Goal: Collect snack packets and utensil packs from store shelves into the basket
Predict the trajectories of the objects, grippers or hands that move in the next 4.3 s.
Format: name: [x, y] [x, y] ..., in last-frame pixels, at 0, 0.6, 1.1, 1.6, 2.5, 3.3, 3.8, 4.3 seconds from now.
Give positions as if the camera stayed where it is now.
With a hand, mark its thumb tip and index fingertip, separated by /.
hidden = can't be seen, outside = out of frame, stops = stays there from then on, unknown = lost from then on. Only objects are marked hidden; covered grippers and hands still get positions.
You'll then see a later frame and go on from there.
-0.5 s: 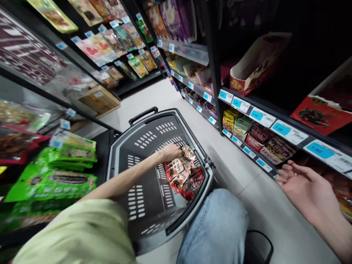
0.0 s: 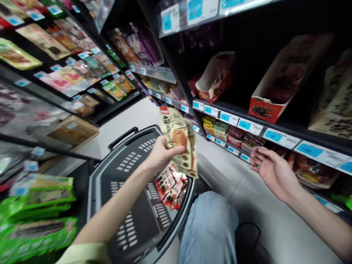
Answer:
bunch of cream snack packets: [179, 141] [257, 148] [243, 147] [251, 145] hidden outside outside outside
left hand: [183, 152]/[182, 148] [252, 141]/[254, 137] [242, 138]/[235, 134] [234, 133]/[234, 131] unknown
right hand: [258, 148]/[253, 150] [269, 145]/[270, 139] [317, 130]/[322, 121] [273, 144]/[277, 141] [293, 140]/[269, 136] outside outside outside

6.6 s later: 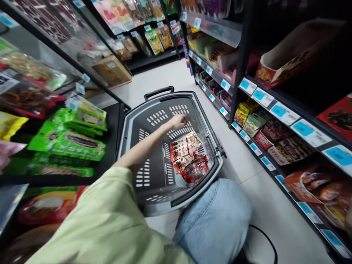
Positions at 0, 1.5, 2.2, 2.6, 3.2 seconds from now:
single cream snack packet: hidden [298, 143] outside outside hidden
left hand: [188, 125]/[189, 124] [277, 151]/[273, 141] outside outside outside

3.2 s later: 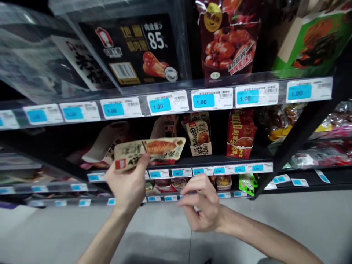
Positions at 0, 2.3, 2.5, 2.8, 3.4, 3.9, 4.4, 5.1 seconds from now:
single cream snack packet: [150, 152] hidden hidden hidden hidden [196, 133] stops
bunch of red-and-white snack packets: hidden outside outside outside outside [117, 248] [147, 216] [152, 210]
left hand: [153, 154]/[146, 154] outside outside outside outside [115, 260]/[118, 234] [147, 207]/[154, 200] [139, 207]/[150, 192]

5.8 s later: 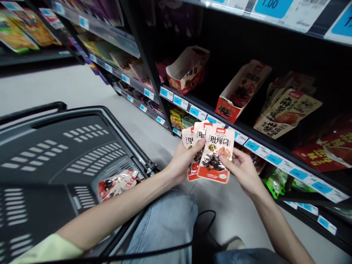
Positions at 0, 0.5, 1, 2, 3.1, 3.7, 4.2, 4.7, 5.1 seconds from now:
bunch of red-and-white snack packets: [210, 152] [210, 154] [211, 148] [212, 151] [204, 157] [204, 157] [207, 133] [227, 64] [238, 74]
left hand: [208, 138]/[203, 133] [201, 139]/[199, 132] [194, 131]/[200, 130] [197, 131]/[205, 130] [206, 151]/[209, 146] unknown
right hand: [224, 156]/[223, 146] [217, 159]/[217, 149] [223, 153]/[222, 146] [228, 156]/[227, 148] [289, 159]/[315, 136] [205, 204]/[234, 140] [220, 166]/[238, 141] [230, 165]/[237, 147] [226, 167]/[231, 151]

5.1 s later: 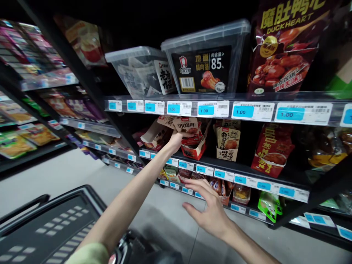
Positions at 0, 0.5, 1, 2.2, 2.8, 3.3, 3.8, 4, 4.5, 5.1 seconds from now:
bunch of red-and-white snack packets: [184, 128] [195, 133] stops
bunch of red-and-white snack packets: outside outside outside outside outside outside outside outside [176, 180] [172, 181]
left hand: [195, 133]/[191, 126] [189, 119]/[188, 115] [188, 117]/[189, 114] [164, 139]/[163, 127] outside/[88, 260] unknown
right hand: [185, 204]/[183, 188] [184, 206]/[182, 191] [183, 207]/[179, 195] [181, 207]/[179, 203] unknown

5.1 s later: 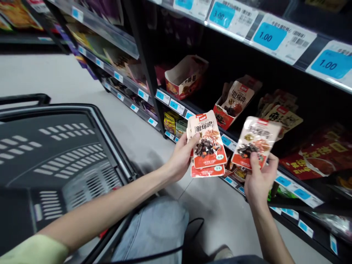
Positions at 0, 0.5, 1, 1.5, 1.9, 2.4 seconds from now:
bunch of red-and-white snack packets: [207, 144] [216, 153] [221, 152] [222, 152] [218, 151] [207, 161]
left hand: [203, 133]/[200, 133] [208, 142]/[206, 143] [214, 147]/[203, 140] [213, 145]/[204, 139] [197, 132]/[192, 134] [216, 145]/[204, 137]
right hand: [252, 153]/[259, 153] [218, 160]/[224, 154] [230, 156]/[233, 146] [230, 156]/[233, 149] [232, 154]/[235, 145] [212, 162]/[218, 149]

